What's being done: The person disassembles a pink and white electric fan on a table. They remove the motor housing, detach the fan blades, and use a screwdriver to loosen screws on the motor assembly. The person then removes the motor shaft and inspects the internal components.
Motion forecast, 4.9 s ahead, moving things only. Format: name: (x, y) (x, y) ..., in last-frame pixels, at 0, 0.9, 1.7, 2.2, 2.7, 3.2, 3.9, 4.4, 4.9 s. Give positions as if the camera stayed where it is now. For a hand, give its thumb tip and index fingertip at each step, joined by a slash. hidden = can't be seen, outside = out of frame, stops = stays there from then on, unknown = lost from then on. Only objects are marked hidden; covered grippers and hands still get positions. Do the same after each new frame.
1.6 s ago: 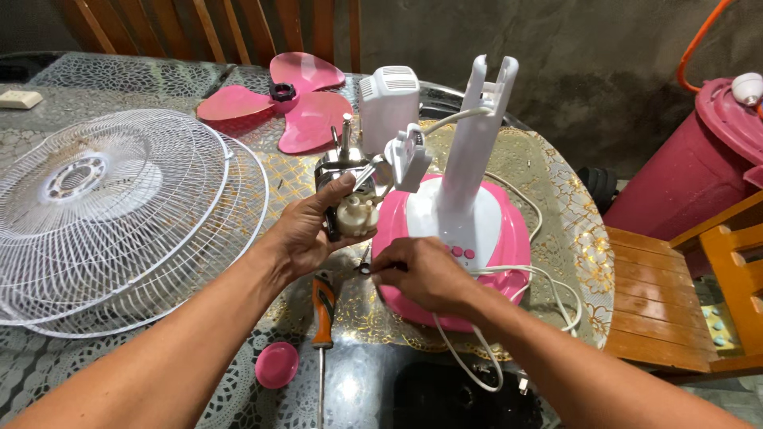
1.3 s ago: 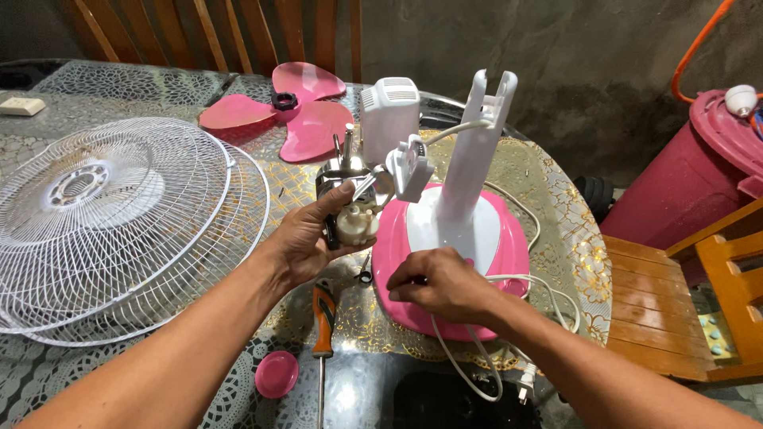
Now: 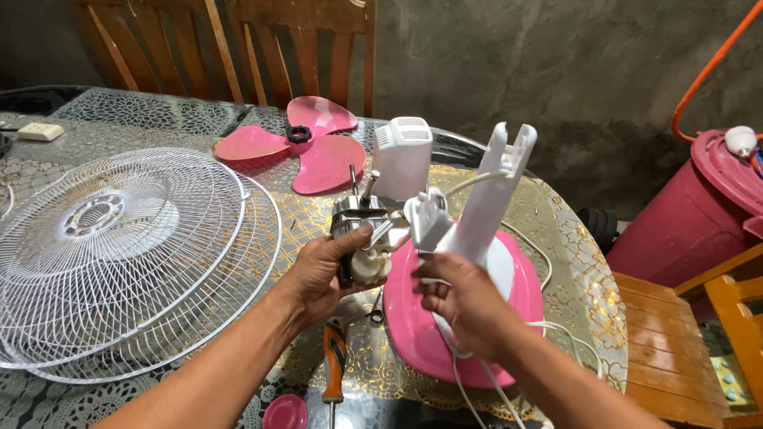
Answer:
metal fan motor with cream gearbox: (361, 238) (360, 242) (353, 213) (357, 224) (370, 233) (366, 232) (380, 237) (386, 249) (392, 262)
white plastic fan neck bracket: (429, 222) (433, 200) (440, 182) (431, 205) (416, 202) (412, 215) (419, 213) (423, 224) (432, 233)
left hand: (364, 227)/(379, 240) (353, 229)/(369, 240) (336, 196)/(365, 218) (365, 221)/(334, 228) (377, 235)/(357, 238) (378, 230)/(364, 237) (388, 242)/(392, 244) (392, 249)/(404, 254) (397, 261)/(410, 267)
right hand: (419, 261)/(409, 266) (441, 197)/(422, 205) (461, 186)/(442, 197) (430, 191)/(418, 200) (398, 225)/(400, 226) (395, 242)/(407, 235) (422, 263)/(421, 261) (485, 410)/(478, 402) (483, 426)/(467, 411)

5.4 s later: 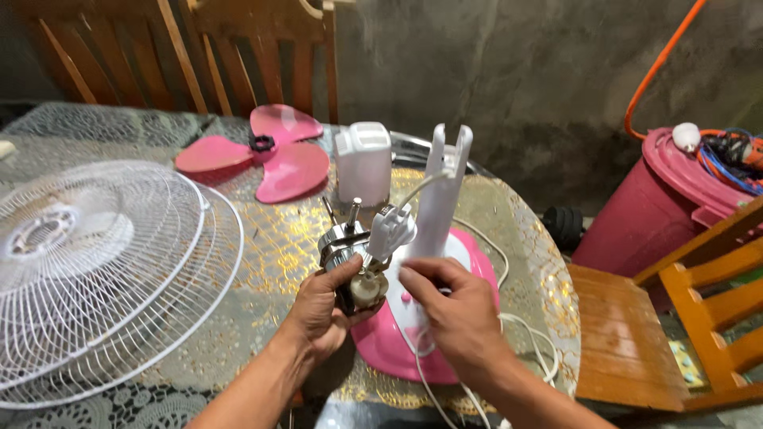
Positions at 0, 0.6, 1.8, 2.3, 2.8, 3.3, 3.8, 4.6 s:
metal fan motor with cream gearbox: (352, 261) (317, 219) (314, 210) (318, 199) (317, 196) (311, 200) (302, 200) (296, 211)
white plastic fan neck bracket: (390, 232) (371, 192) (369, 191) (374, 187) (373, 186) (369, 185) (366, 195) (366, 201)
orange-handled screwdriver: (285, 341) (285, 341) (285, 341) (285, 341) (285, 341) (285, 341) (285, 341) (291, 382)
left hand: (355, 260)/(370, 265) (320, 217)/(337, 223) (317, 212)/(329, 219) (317, 205)/(333, 211) (317, 202)/(331, 208) (314, 205)/(326, 209) (300, 197)/(319, 203) (294, 207)/(314, 213)
right hand: (406, 283)/(403, 279) (334, 225)/(336, 212) (329, 221)/(332, 213) (328, 220)/(331, 209) (330, 222)/(331, 203) (322, 217)/(326, 211) (306, 267)/(320, 264) (277, 364)/(310, 334)

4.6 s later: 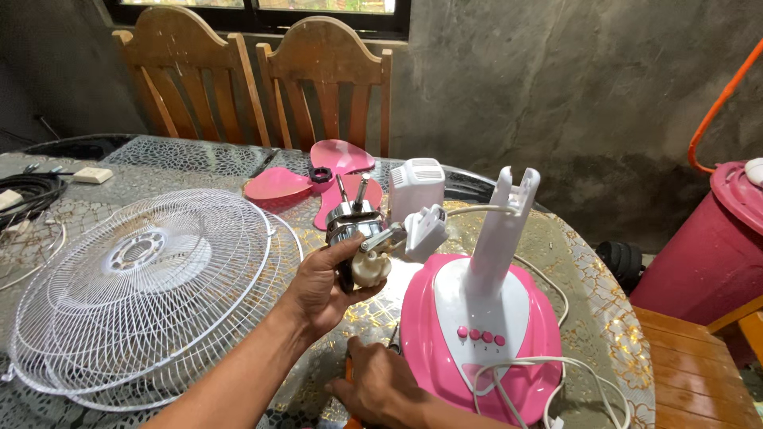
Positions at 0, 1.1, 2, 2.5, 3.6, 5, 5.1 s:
metal fan motor with cream gearbox: (356, 240) (356, 231) (370, 273) (371, 295) (375, 310) (380, 318) (381, 319)
white plastic fan neck bracket: (423, 232) (412, 232) (436, 258) (440, 275) (452, 284) (459, 287) (459, 287)
orange-handled screwdriver: (352, 411) (441, 247) (697, 257) hidden hidden hidden hidden
left hand: (356, 236)/(372, 242) (355, 230)/(370, 234) (372, 274)/(386, 275) (372, 295)/(385, 295) (376, 308)/(392, 312) (380, 315)/(397, 318) (379, 314)/(394, 318)
right hand: (329, 389)/(360, 361) (418, 162)/(437, 105) (512, 86)/(567, 12) (513, 124)/(580, 28) (497, 184)/(545, 88) (517, 238)/(538, 118) (540, 236)/(534, 108)

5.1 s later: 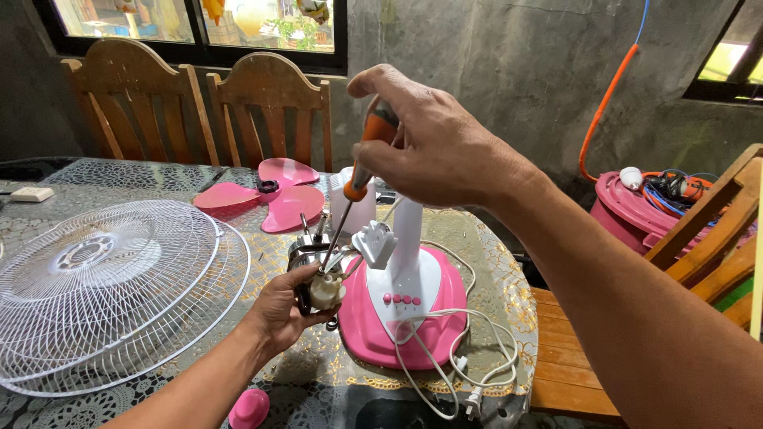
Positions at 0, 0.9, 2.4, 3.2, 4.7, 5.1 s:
right hand: (357, 144)/(356, 90) (349, 153)/(364, 115) (336, 154)/(371, 121) (331, 157)/(340, 115) (342, 164)/(348, 127) (334, 162)/(348, 131)

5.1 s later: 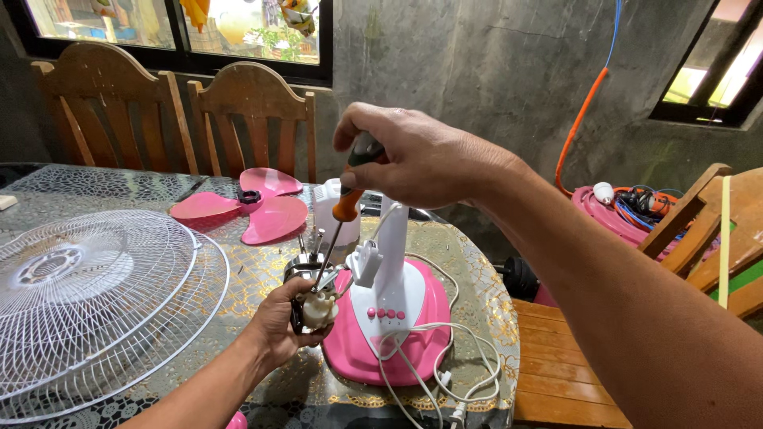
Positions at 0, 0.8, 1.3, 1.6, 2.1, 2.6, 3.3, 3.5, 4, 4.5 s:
metal fan motor with cream gearbox: (310, 290) (318, 289) (321, 288) (326, 296) (331, 297) (326, 283) (325, 279) (325, 280) (323, 278) (303, 233)
white plastic fan neck bracket: (365, 262) (369, 266) (369, 260) (362, 257) (365, 262) (364, 261) (365, 260) (365, 259) (364, 258) (350, 243)
orange-handled screwdriver: (346, 207) (355, 204) (355, 201) (351, 209) (364, 212) (376, 201) (377, 201) (379, 202) (384, 203) (430, 233)
left hand: (311, 280)/(323, 290) (318, 281)/(332, 292) (318, 283)/(329, 287) (323, 302)/(334, 298) (325, 277)/(341, 289) (323, 280)/(331, 288) (325, 279)/(330, 282) (326, 279)/(327, 282) (326, 277)/(321, 279) (308, 248)/(288, 232)
right hand: (334, 176)/(347, 145) (338, 165)/(371, 144) (349, 175)/(359, 148) (341, 180)/(351, 161) (358, 182)/(369, 163) (379, 176)/(381, 152) (369, 166)/(391, 157) (368, 163)/(396, 158) (379, 162)/(404, 159) (459, 194)/(459, 196)

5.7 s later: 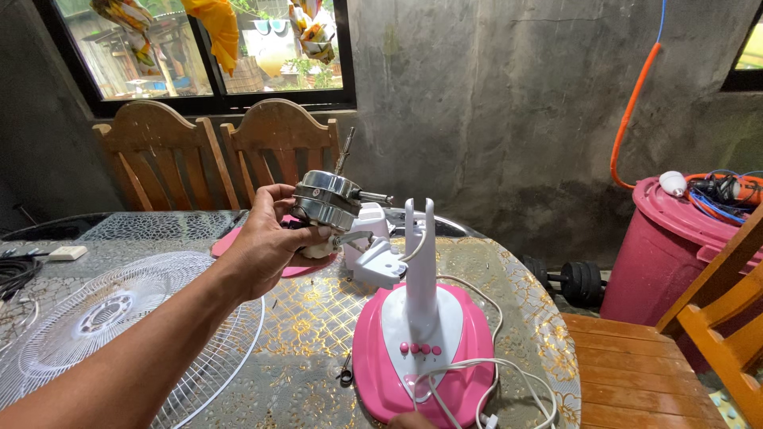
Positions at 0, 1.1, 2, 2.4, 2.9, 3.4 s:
metal fan motor with cream gearbox: (324, 207) (332, 223) (343, 206) (342, 198) (342, 203) (358, 205)
white plastic fan neck bracket: (374, 261) (379, 278) (371, 272) (371, 266) (362, 261) (371, 270)
left hand: (329, 234)/(298, 193) (334, 252)/(302, 204) (337, 244)/(322, 188) (338, 237)/(322, 181) (334, 242)/(322, 182) (338, 239)/(330, 169)
right hand: outside/(393, 420) outside/(368, 426) (353, 230)/(384, 183) (357, 209)/(365, 206) (382, 189)/(391, 209) (356, 199)/(376, 165)

